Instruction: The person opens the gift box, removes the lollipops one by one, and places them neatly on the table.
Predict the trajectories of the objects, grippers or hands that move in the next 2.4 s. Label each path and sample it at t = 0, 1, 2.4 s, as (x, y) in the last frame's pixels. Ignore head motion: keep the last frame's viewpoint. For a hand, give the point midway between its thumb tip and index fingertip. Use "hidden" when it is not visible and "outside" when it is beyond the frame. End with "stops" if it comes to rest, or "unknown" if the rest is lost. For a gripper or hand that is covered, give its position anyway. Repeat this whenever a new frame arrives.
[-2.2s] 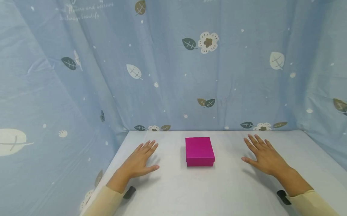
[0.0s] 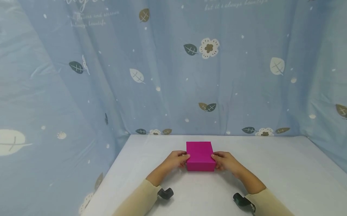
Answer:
magenta gift box lid: (200, 154) (200, 150) (224, 144)
left hand: (188, 156) (187, 150) (206, 142)
right hand: (211, 157) (212, 152) (237, 147)

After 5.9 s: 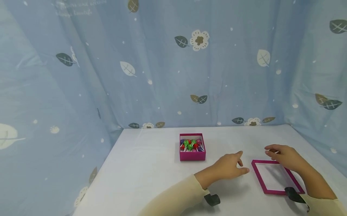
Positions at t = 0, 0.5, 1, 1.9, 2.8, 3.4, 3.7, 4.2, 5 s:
green lollipop: (186, 143) hidden hidden (187, 143) (184, 134) (172, 134) (172, 136) (172, 139) (174, 140)
left hand: (247, 163) (211, 144) (191, 138) (188, 144) (184, 135) (172, 134) (171, 137) stops
right hand: (266, 153) (224, 139) (207, 138) (201, 143) stops

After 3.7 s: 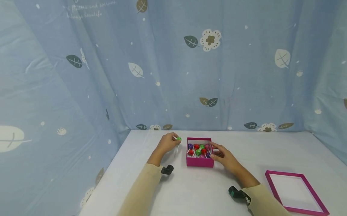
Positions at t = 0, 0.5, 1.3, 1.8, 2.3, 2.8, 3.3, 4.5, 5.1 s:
green lollipop: (202, 147) (202, 147) (202, 147) (202, 147) (202, 147) hidden hidden (200, 140) (184, 135)
left hand: (178, 141) (178, 144) (178, 142) (182, 137) (199, 141) (204, 146) (205, 151) (202, 141) (185, 135)

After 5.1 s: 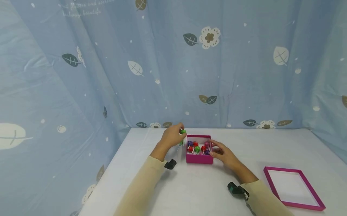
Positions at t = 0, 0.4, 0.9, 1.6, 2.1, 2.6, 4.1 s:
green lollipop: (183, 132) (174, 134) (173, 139) stops
left hand: (184, 133) (175, 135) (173, 139) (173, 140) (173, 136) (186, 135) (198, 145)

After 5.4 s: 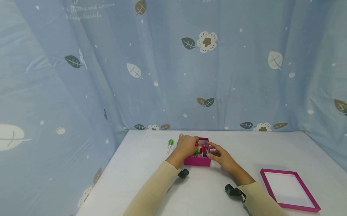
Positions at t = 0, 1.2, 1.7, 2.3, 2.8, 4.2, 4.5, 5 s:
red lollipop: (196, 145) (182, 134) (171, 134) (163, 139) (162, 141) hidden hidden (161, 142)
left hand: (197, 145) (183, 135) (171, 136) (163, 140) (162, 141) (167, 135) (180, 137) (196, 143)

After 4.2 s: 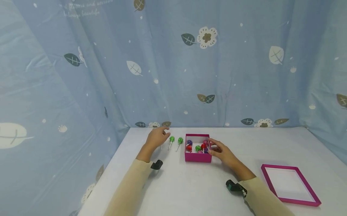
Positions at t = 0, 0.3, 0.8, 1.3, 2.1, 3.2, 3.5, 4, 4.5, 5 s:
green lollipop: (198, 148) (198, 148) (198, 148) (198, 148) (199, 147) (195, 135) (187, 133) (174, 131) (162, 133) (156, 136)
left hand: (168, 132) (180, 133) (197, 140) (200, 146) (199, 148) (196, 136) (189, 133) (175, 132) (162, 133) (156, 136)

